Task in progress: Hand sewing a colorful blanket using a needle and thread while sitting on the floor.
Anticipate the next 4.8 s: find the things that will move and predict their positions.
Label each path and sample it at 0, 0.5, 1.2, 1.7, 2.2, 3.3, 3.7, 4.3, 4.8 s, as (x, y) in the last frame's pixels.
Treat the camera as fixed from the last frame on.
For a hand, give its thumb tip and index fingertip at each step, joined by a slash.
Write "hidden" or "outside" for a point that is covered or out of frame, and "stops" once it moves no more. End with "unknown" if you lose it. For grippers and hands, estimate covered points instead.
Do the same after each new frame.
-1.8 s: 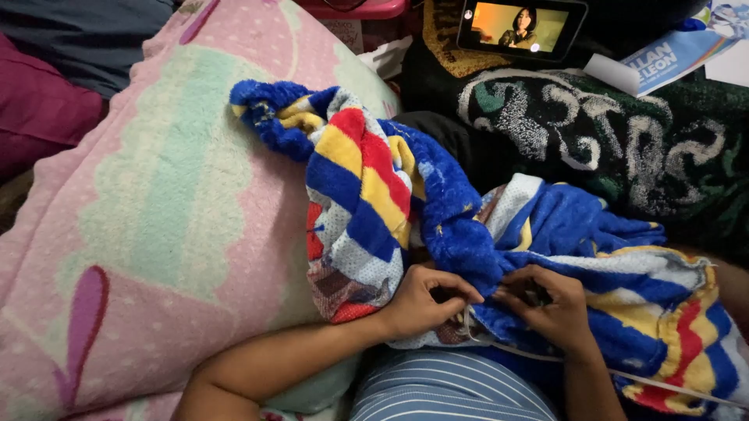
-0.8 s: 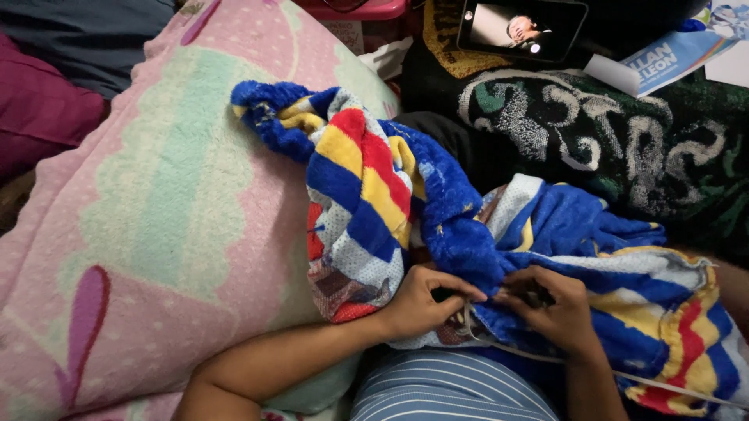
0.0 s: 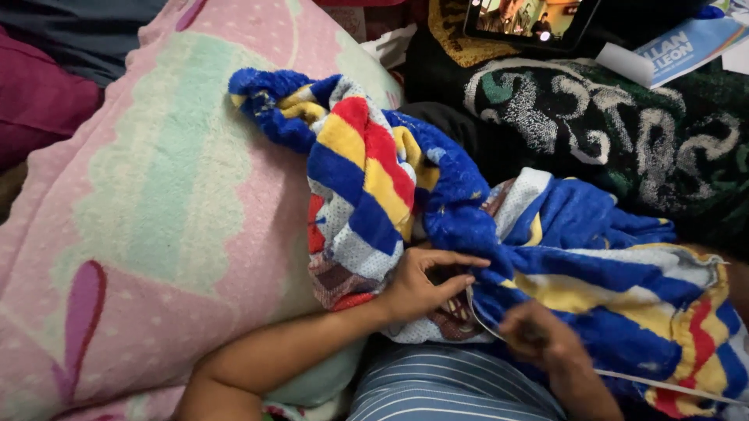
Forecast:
blue, yellow and red fleece blanket: (459, 222) (466, 228) (466, 227) (466, 228) (466, 229) (471, 236) (480, 233) stops
small thread snips: hidden hidden (510, 324) (510, 320) (494, 312) (529, 326) (524, 323) (530, 329) (523, 324)
long white fabric strip: (599, 373) (601, 369) (595, 359) (589, 359) (587, 360) (588, 363) (596, 368) (610, 378) (562, 361)
left hand: (469, 284)/(486, 265) (473, 290)/(490, 271) (470, 291)/(487, 265) (473, 299)/(490, 264) (472, 302)/(491, 266) (482, 322)/(458, 311) (477, 307)/(478, 294) (481, 311)/(473, 302) (481, 314)/(475, 312)
right hand: (556, 337)/(501, 332) (516, 325)/(486, 303) (517, 317)/(496, 296) (517, 311)/(499, 295) (510, 320)/(495, 301) (497, 322)/(521, 284) (499, 321)/(513, 284) (501, 330)/(512, 292) (563, 330)/(574, 288)

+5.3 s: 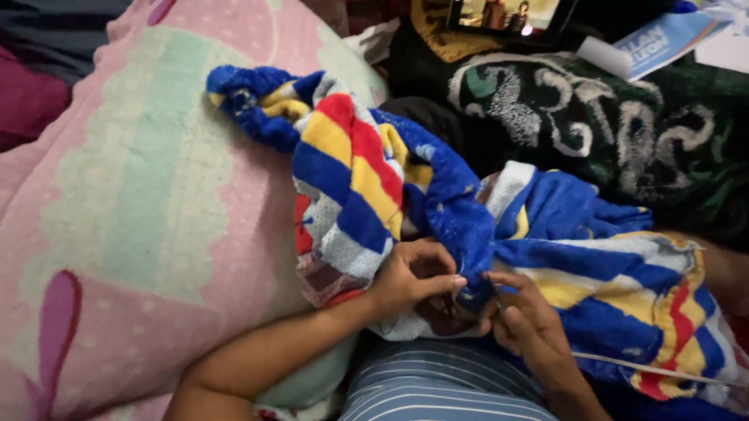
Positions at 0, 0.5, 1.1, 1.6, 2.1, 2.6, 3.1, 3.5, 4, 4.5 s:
small thread snips: (497, 304) (486, 310) (484, 307) (486, 314) (512, 313) (501, 315) (508, 310) (505, 310) (506, 314) (515, 325)
left hand: (458, 285)/(450, 282) (459, 290)/(455, 287) (460, 296)/(458, 290) (459, 292)/(456, 289) (469, 320)/(454, 306) (460, 303)/(460, 293) (461, 307)/(456, 304) (460, 300)/(457, 292) (460, 311)/(452, 309) (464, 310)/(459, 300)
right hand: (510, 308)/(488, 273) (497, 318)/(480, 292) (490, 320)/(482, 300) (493, 336)/(478, 305) (483, 313)/(491, 297) (478, 311)/(485, 293) (486, 312)/(491, 288) (471, 314)/(487, 293) (484, 321)/(486, 292) (482, 319)/(484, 304)

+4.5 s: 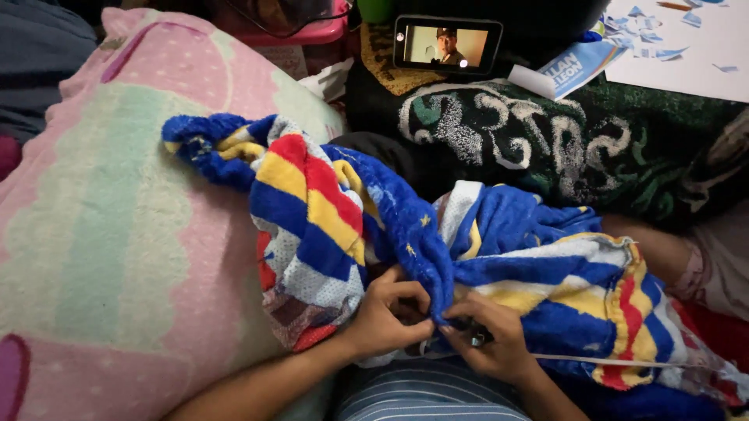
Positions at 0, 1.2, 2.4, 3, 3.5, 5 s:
small thread snips: (477, 334) (452, 322) (453, 322) (495, 332) (479, 326) (458, 332)
left hand: (430, 325)/(424, 316) (421, 305)/(418, 301) (420, 311)/(420, 309) (426, 326)/(426, 320) (429, 322)/(423, 310) (423, 309)/(422, 306)
right hand: (447, 332)/(447, 318) (461, 330)/(439, 305) (457, 328)/(449, 319) (455, 346)/(467, 306) (452, 323)/(449, 312) (459, 322)/(438, 323)

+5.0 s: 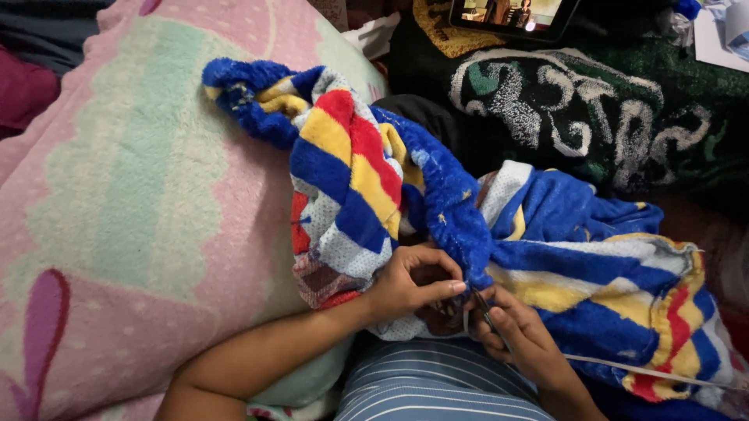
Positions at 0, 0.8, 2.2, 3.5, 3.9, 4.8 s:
small thread snips: (489, 317) (529, 310) (525, 306) (490, 316) (489, 315) (511, 310)
left hand: (458, 290)/(458, 287) (465, 315)/(464, 314) (462, 297)/(456, 291) (458, 287)/(458, 284) (458, 289)/(459, 286) (468, 316)/(458, 289)
right hand: (492, 307)/(468, 305) (480, 318)/(515, 283) (490, 298)/(512, 273) (490, 305)/(476, 281) (487, 304)/(478, 283) (478, 313)/(496, 283)

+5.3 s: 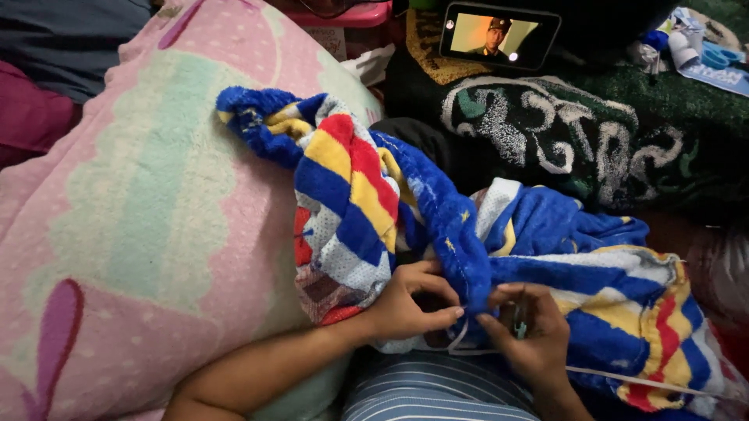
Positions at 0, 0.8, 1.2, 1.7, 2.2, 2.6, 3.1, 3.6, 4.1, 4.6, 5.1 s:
small thread snips: (518, 318) (479, 322) (477, 322) (477, 321) (482, 321) (507, 331) (503, 334) (491, 357) (477, 320) (480, 322) (484, 313)
long white fabric strip: (573, 368) (555, 367) stops
left hand: (456, 315)/(455, 310) (450, 295)/(449, 296) (452, 296)/(452, 297) (456, 302)/(454, 300) (456, 305)/(454, 302) (456, 324)/(453, 317) (454, 323)/(457, 312) (456, 303)/(452, 298) (451, 293)/(451, 292) (452, 294)/(453, 292) (452, 300)/(453, 295)
right hand: (482, 322)/(505, 291) (486, 328)/(474, 293) (481, 331)/(467, 302) (484, 324)/(476, 295) (487, 317)/(479, 297) (478, 324)/(485, 315) (479, 328)/(479, 313) (491, 351)/(473, 326) (482, 325)/(475, 290) (482, 322)/(478, 288) (485, 313)/(479, 289)

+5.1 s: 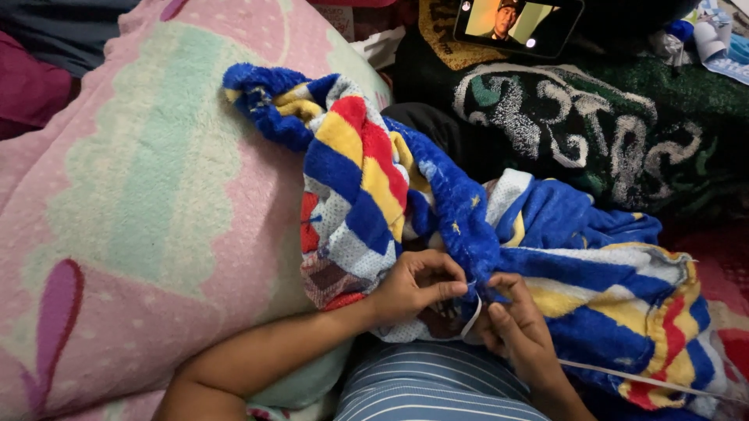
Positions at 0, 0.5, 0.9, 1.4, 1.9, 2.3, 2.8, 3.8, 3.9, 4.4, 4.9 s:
small thread snips: (491, 306) (512, 318) (510, 319) (512, 320) (577, 351) (637, 379) (607, 362) (549, 328) (533, 327) (484, 325) (489, 323)
long white fabric strip: (566, 363) (567, 362) (564, 361) (569, 364) (542, 356) (570, 366) (599, 371) (613, 381) (594, 374) (568, 374) (569, 374)
left hand: (461, 293)/(463, 288) (465, 315)/(465, 310) (462, 306)/(467, 294) (463, 308)/(462, 302) (465, 303)/(461, 297) (470, 305)/(464, 299) (471, 306)/(466, 302) (472, 297)/(467, 291) (466, 290)/(460, 285) (457, 281)/(456, 280) (459, 283)/(457, 281)
right hand: (493, 307)/(487, 282) (483, 313)/(498, 292) (480, 310)/(483, 301) (479, 311)/(485, 304) (542, 307)/(551, 252) (665, 371)/(630, 343) (537, 277)/(555, 240) (551, 313)/(536, 278) (508, 353)/(472, 320) (488, 313)/(475, 291) (495, 309)/(481, 282)

